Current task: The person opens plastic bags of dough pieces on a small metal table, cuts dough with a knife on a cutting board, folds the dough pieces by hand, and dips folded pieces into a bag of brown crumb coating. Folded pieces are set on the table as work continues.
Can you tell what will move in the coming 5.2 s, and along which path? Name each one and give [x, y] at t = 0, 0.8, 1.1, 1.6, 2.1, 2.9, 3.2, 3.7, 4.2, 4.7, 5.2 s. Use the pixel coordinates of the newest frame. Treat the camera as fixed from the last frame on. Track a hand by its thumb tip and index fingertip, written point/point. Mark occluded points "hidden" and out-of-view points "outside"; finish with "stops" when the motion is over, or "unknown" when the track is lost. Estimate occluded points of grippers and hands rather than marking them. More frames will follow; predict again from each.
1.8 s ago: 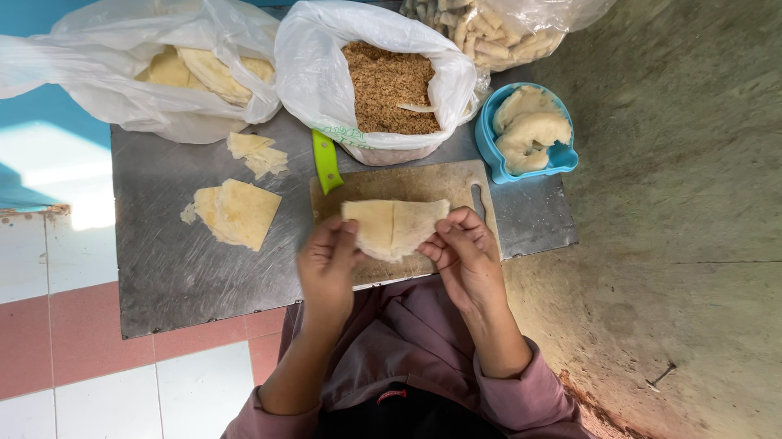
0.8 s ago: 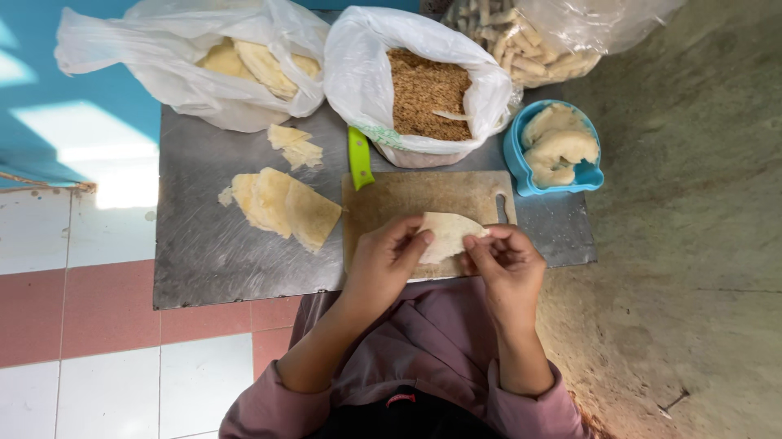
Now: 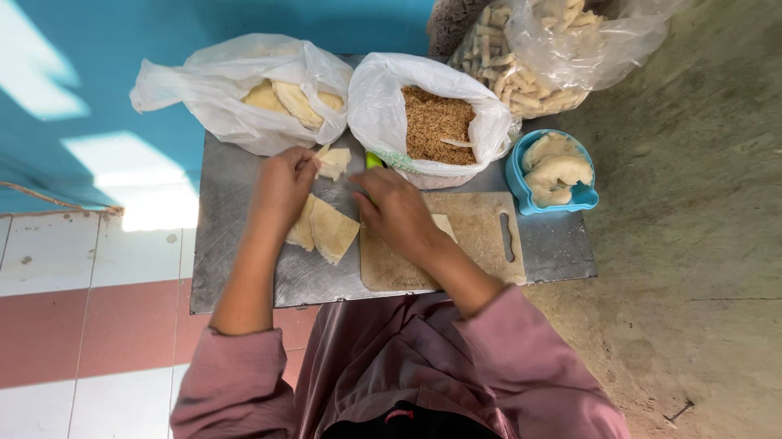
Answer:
torn dough scrap: [332, 162] [349, 201] [358, 206] [397, 221] [414, 247] [348, 229] [340, 226] [369, 216] [387, 240] [395, 247] [365, 241]
left hand: [318, 165]/[316, 162] [347, 214]/[349, 201] [356, 219]/[359, 209] [368, 223]/[374, 215] [404, 245]/[409, 242] [308, 263]/[313, 256] [298, 224]/[295, 208] [364, 234]/[355, 207] [380, 250]/[375, 233] [379, 261]/[378, 253] [351, 247]/[349, 237]
right hand: [358, 200]/[355, 181] [353, 209]/[354, 194] [379, 208]/[375, 204] [422, 219]/[416, 210] [438, 235]/[432, 222] [405, 262]/[403, 252] [352, 234]/[345, 224] [382, 235]/[377, 213] [405, 237]/[399, 223] [416, 239]/[411, 233] [429, 233]/[425, 217]

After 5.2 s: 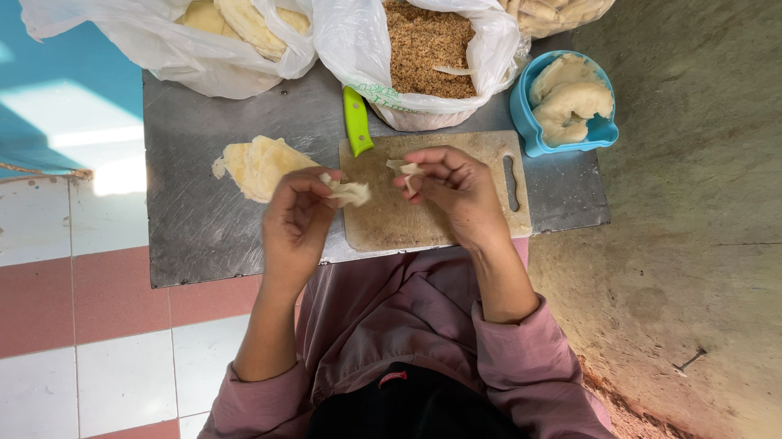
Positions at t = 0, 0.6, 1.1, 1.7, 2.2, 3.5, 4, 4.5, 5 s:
triangular dough wrapper: [396, 165] [439, 177] [476, 186] [498, 195] [496, 183] [499, 186] [496, 187] [478, 186] [486, 182]
torn dough scrap: [348, 191] [333, 177] stops
left hand: [333, 200]/[329, 188] [419, 173]/[424, 160] [464, 172]/[460, 177] [459, 188]/[458, 181] [450, 207]/[448, 190] [465, 252]/[457, 204] stops
right hand: [422, 179]/[416, 161] [464, 168]/[470, 157] [515, 192]/[516, 179] [517, 190]/[518, 181] [463, 220]/[466, 203] [574, 162]/[574, 142] [522, 191]/[493, 170] [497, 205]/[465, 168] [475, 102]/[462, 78]

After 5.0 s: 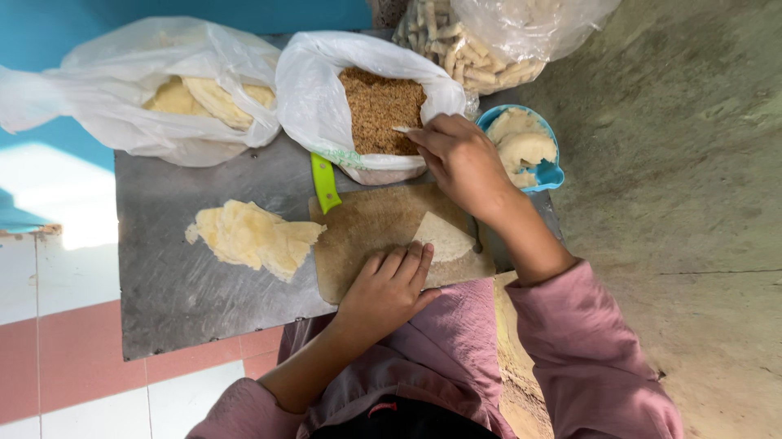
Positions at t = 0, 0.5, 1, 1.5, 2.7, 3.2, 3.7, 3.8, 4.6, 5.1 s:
triangular dough wrapper: [441, 238] [444, 237] [444, 236] [444, 237] [443, 238] [413, 238] stops
white plastic spoon: [407, 130] [384, 113] [412, 112] [419, 120] [438, 137] [434, 135] [434, 138] [434, 138] [437, 137] [451, 219]
left hand: [437, 295]/[426, 245] [437, 293]/[426, 244] [439, 293]/[428, 246] [427, 255]/[425, 251] [426, 250]/[417, 238] [390, 246]/[381, 221] [388, 242]/[380, 231] [388, 242]/[381, 234] [388, 241]/[382, 231] [386, 245]/[378, 242]
right hand: [432, 155]/[418, 135] [381, 117]/[378, 110] [430, 97]/[428, 96] [440, 122]/[437, 118] [464, 129]/[460, 129] [469, 125]/[462, 127] [467, 125]/[462, 127] [467, 125]/[462, 127] [479, 126]/[472, 127] [500, 206]/[490, 205]

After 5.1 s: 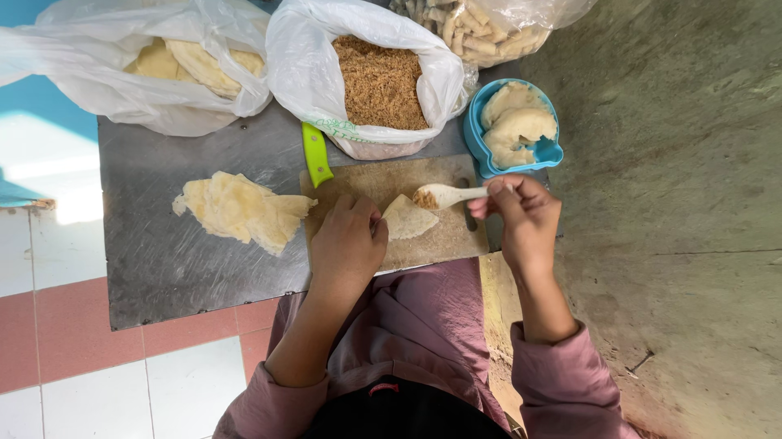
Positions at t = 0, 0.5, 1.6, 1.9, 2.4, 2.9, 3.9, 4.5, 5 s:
white plastic spoon: [447, 195] [428, 221] [420, 232] [422, 230] [434, 142] [395, 89] stops
left hand: [381, 222]/[373, 219] [385, 220]/[376, 218] [387, 220]/[385, 217] [388, 221]/[385, 215] [391, 223]/[393, 217] [395, 227]/[396, 218] [399, 228]/[396, 221] [400, 229]/[401, 212] [400, 226]/[394, 220]
right hand: [498, 183]/[487, 182] [462, 227]/[458, 226] [435, 258]/[436, 245] [439, 257]/[438, 246] [481, 161]/[475, 152] [428, 196]/[437, 185] [428, 218]/[421, 202] [415, 230]/[413, 218] [412, 234]/[414, 222]

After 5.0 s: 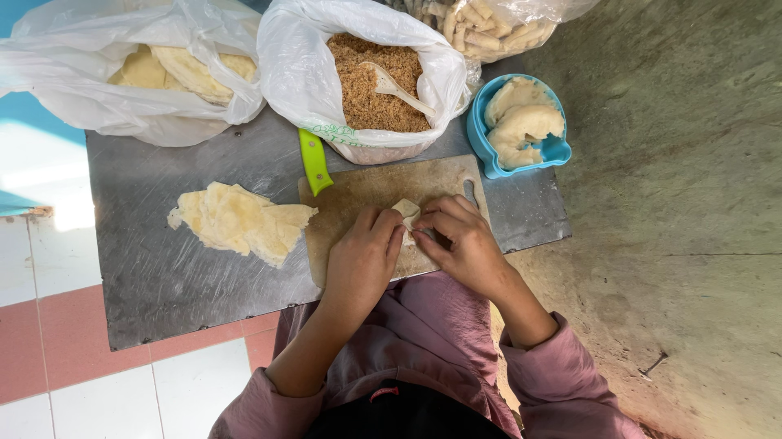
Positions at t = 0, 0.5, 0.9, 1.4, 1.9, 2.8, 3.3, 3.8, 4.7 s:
left hand: [403, 229]/[397, 223] [403, 233]/[405, 221] [400, 251]/[402, 231] [403, 223]/[396, 219] [388, 226]/[384, 220] [387, 240]/[396, 222] [398, 231]/[393, 222] [399, 234]/[393, 227] [392, 210]/[390, 202]
right hand: [416, 237]/[418, 225] [420, 245]/[416, 231] [422, 242]/[415, 229] [414, 231]/[422, 223] [413, 234]/[411, 224] [410, 231]/[413, 219] [412, 235]/[415, 224] [409, 238]/[408, 223] [411, 238]/[400, 223]

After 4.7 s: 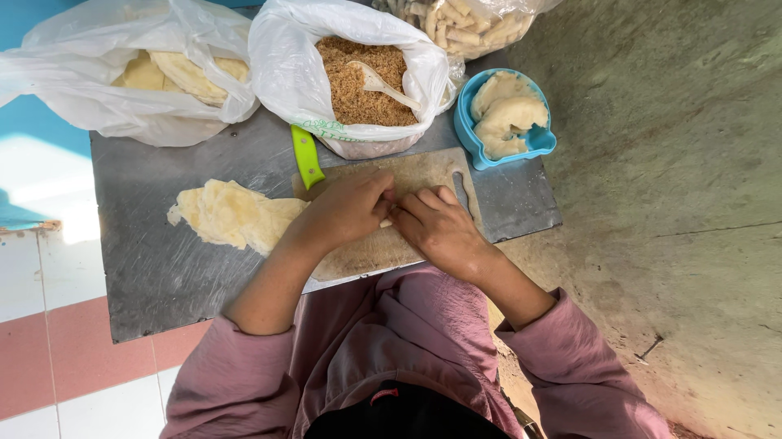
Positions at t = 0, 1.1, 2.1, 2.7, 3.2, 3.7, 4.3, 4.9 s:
triangular dough wrapper: [386, 219] [384, 214] [387, 200] hidden hidden hidden hidden hidden
torn dough scrap: [290, 209] [290, 209] [290, 209] [290, 209] [290, 209] [272, 202] [345, 204] [389, 221]
left hand: [386, 205]/[384, 198] [377, 231]/[377, 221] [372, 211]/[377, 166] [244, 222]/[204, 179] [224, 221]/[187, 193] [199, 215]/[166, 193] [330, 213]/[325, 188] [376, 219]/[381, 213]
right hand: [404, 231]/[392, 217] [394, 229]/[392, 217] [405, 211]/[391, 166] [448, 114]/[454, 94] [430, 24]/[427, 25] [287, 206]/[269, 193] [343, 198]/[343, 194] [410, 212]/[413, 192]

